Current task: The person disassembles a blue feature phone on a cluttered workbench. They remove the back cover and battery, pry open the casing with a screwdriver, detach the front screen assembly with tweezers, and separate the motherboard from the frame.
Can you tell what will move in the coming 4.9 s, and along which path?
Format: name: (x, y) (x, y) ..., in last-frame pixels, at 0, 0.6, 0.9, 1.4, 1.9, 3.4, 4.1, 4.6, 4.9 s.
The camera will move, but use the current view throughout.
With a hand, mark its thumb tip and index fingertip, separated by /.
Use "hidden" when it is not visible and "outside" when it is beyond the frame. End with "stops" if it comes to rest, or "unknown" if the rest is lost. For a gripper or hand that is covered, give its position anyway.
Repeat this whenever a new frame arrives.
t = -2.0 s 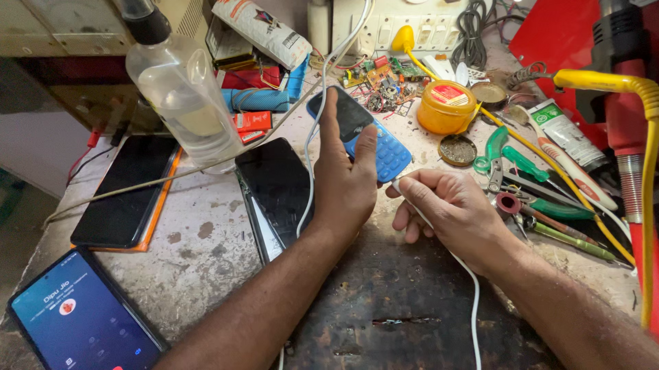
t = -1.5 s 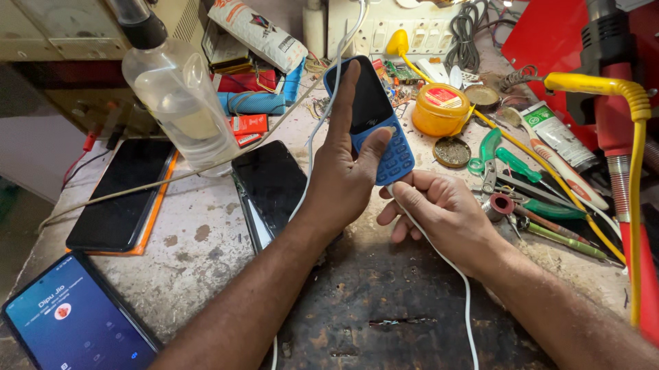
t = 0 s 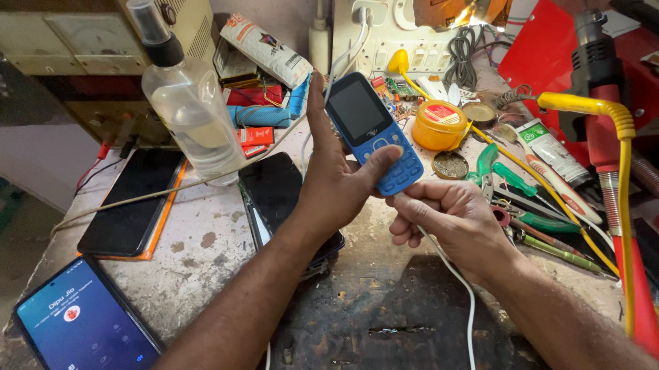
blue feature phone: (373, 134) (375, 138) (366, 137) (375, 143) (378, 144) (377, 163) (404, 167) (347, 143) (341, 138)
white charging cable: (465, 284) (460, 285) (465, 284) (447, 300) (447, 300) (447, 300) (447, 300) (447, 300) (469, 328)
light blue phone back cover: hidden hidden hidden hidden (380, 147) (408, 216) stops
red phone battery: hidden hidden hidden hidden hidden (375, 181) (401, 198) (394, 203) (394, 203)
left hand: (394, 153)/(316, 78) (394, 155)/(330, 66) (387, 143)/(390, 114) (381, 149)/(326, 81) (389, 151)/(362, 115) (351, 128)/(398, 153) (387, 147)/(417, 160) (318, 110)/(363, 125) (319, 112)/(349, 114)
right hand: (402, 200)/(390, 208) (399, 204)/(390, 213) (399, 202)/(392, 212) (399, 198)/(393, 193) (395, 208)/(396, 167) (414, 183)/(417, 162) (383, 227)/(421, 172) (392, 188)/(398, 160) (397, 273)/(407, 251)

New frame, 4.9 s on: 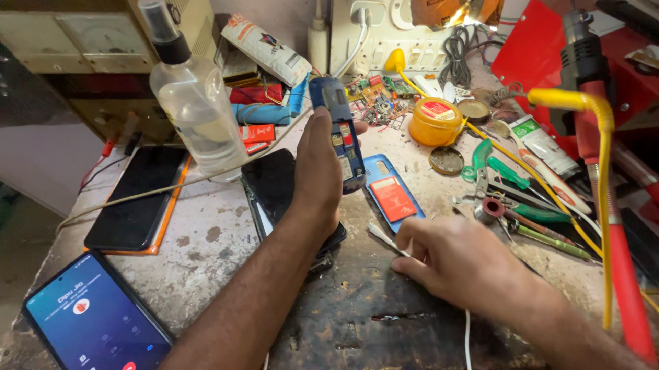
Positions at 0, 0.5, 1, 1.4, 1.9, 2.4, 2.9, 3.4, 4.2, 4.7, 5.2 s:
blue feature phone: (340, 136) (345, 152) (384, 198) (385, 203) (386, 206) (389, 200) (388, 202) (390, 204) (388, 205) (395, 214) (378, 223)
light blue phone back cover: (391, 192) (389, 191) (422, 176) (415, 173) stops
red phone battery: (392, 198) (389, 197) (424, 182) stops
red SIM card: (347, 135) (351, 149) (391, 193) (391, 196) (393, 199) (396, 203) hidden hidden hidden hidden hidden
small grey memory card: hidden hidden (393, 212) hidden hidden hidden hidden (400, 218) (398, 220) (425, 180) (425, 180)
cracked black smartphone: (274, 191) (274, 191) (274, 191) (274, 191) (274, 191) (274, 191) (274, 191) (274, 191) (274, 191) (274, 191) (258, 195)
left hand: (319, 110)/(348, 112) (338, 129)/(347, 130) (381, 180)/(383, 143) (379, 182)/(378, 154) (379, 185)/(372, 161) (383, 180)/(375, 154) (383, 181)/(374, 157) (384, 183)/(375, 160) (382, 183)/(372, 161) (391, 202)/(368, 172) (321, 214)/(321, 190)
right hand: (396, 267)/(405, 245) (383, 228)/(392, 196) (438, 196)/(443, 182) (394, 231)/(391, 190) (397, 237)/(392, 203) (398, 219)/(393, 194) (405, 222)/(398, 205) (437, 184)/(438, 173) (404, 231)/(407, 224) (445, 175)/(443, 167) (370, 271)/(391, 216)

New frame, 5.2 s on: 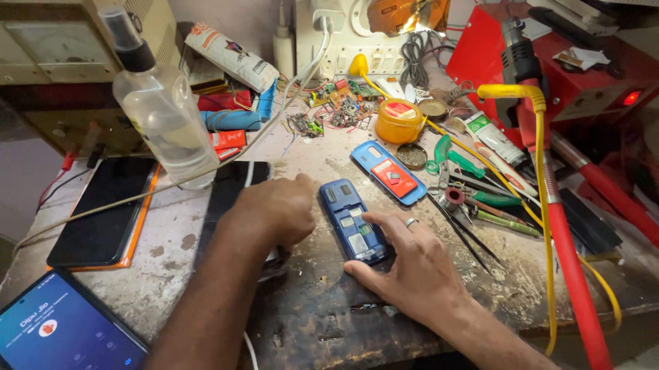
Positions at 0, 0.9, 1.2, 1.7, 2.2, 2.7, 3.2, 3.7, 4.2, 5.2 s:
green precision screwdriver: (505, 222) (458, 191) (441, 179) (388, 164) (394, 181) (386, 178) (377, 173) (373, 177) (369, 182) (371, 176)
cracked black smartphone: (233, 200) (209, 227) stops
left hand: (298, 217)/(295, 193) (338, 250)/(369, 200) (345, 252)/(335, 209) (353, 259)/(352, 209) (357, 263)/(352, 206) (357, 259)/(350, 206) (359, 254)/(350, 207) (356, 254)/(350, 206) (354, 255)/(351, 207) (366, 241)/(361, 214)
right hand: (349, 268)/(365, 213) (486, 226)/(488, 198) (445, 185)/(466, 150) (385, 186)/(402, 132) (392, 201)/(418, 155) (381, 197)/(403, 149) (371, 194)/(389, 148) (373, 188)/(380, 149) (375, 188)/(376, 152) (375, 200)/(378, 146)

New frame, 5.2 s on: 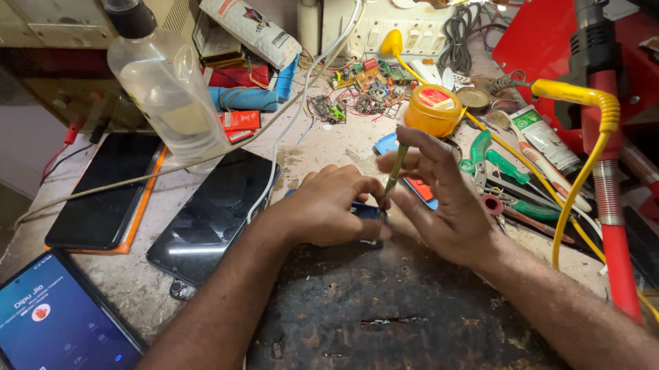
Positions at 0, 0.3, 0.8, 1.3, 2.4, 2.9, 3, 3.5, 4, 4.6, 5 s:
blue feature phone: (360, 218) (346, 220) (336, 221) (336, 221) (339, 204) (376, 221) (378, 222) (378, 222) (380, 227) (380, 225) (383, 223)
green precision screwdriver: (394, 172) (426, 153) (462, 124) (451, 137) (430, 159) (428, 160) (426, 167) (407, 202) (402, 209) (412, 203) (400, 207)
left hand: (381, 239)/(378, 208) (381, 218)/(382, 209) (395, 159)/(389, 162) (373, 198)/(373, 177) (352, 233)/(344, 167) (355, 254)/(356, 186) (355, 253)/(356, 196) (369, 254)/(372, 199) (379, 258)/(390, 224) (380, 253)/(383, 231) (381, 251)/(384, 229)
right hand: (396, 197)/(406, 138) (424, 164)/(452, 110) (454, 138)/(510, 87) (442, 153)/(490, 88) (421, 177)/(460, 123) (421, 180)/(456, 123) (422, 182)/(456, 125) (397, 224)/(425, 177) (408, 221)/(419, 183) (406, 216)/(436, 175) (410, 224)/(413, 178)

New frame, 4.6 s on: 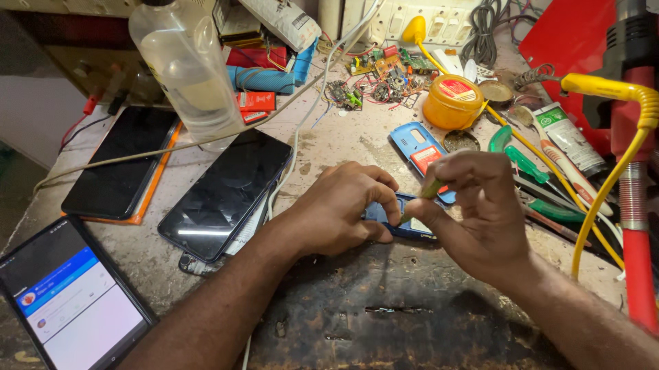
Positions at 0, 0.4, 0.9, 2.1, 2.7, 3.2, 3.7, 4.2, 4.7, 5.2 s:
blue feature phone: (389, 216) (393, 214) (398, 218) (374, 186) (397, 197) (391, 216) (394, 212) (397, 213) (392, 211) (392, 211)
green precision screwdriver: (424, 195) (411, 199) (407, 197) (537, 110) (487, 133) (447, 152) (457, 154) (446, 167) (421, 181) (418, 169)
left hand: (387, 244)/(392, 223) (388, 242)/(392, 221) (383, 239)/(392, 223) (356, 161)/(349, 166) (371, 195)/(369, 184) (374, 239)/(372, 179) (368, 232)/(381, 162) (368, 238)/(392, 182) (369, 240)/(388, 182) (372, 242)/(391, 182)
right hand: (417, 208)/(451, 168) (420, 217)/(426, 169) (404, 228)/(415, 174) (521, 127)/(595, 77) (472, 143)/(535, 88) (440, 169)/(480, 114) (448, 167)/(497, 123) (437, 185)/(485, 144) (407, 206)/(454, 174) (415, 182)/(438, 146)

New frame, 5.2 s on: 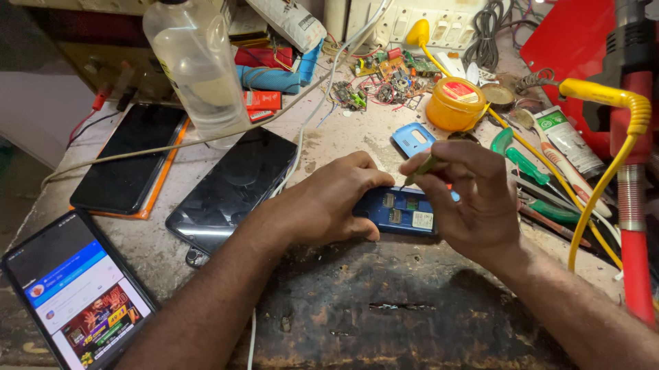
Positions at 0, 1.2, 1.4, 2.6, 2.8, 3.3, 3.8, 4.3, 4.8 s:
blue feature phone: (393, 211) (402, 225) (404, 227) (391, 224) (391, 224) (391, 231) (349, 192) (364, 208) (370, 208)
green precision screwdriver: (420, 170) (424, 173) (427, 169) (461, 142) (464, 143) (416, 170) (381, 167) (459, 119) (459, 158)
left hand: (374, 241)/(393, 182) (403, 231)/(400, 201) (404, 213)/(397, 204) (376, 145)/(377, 133) (364, 193)/(343, 175) (354, 241)/(347, 200) (356, 143)/(353, 141) (394, 219)/(369, 158) (379, 243)/(386, 185)
right hand: (417, 182)/(441, 147) (419, 182)/(446, 142) (412, 189)/(445, 145) (455, 152)/(506, 108) (452, 153)/(503, 102) (404, 184)/(404, 173) (375, 177)/(370, 159) (461, 134)/(453, 123) (454, 169)/(508, 128)

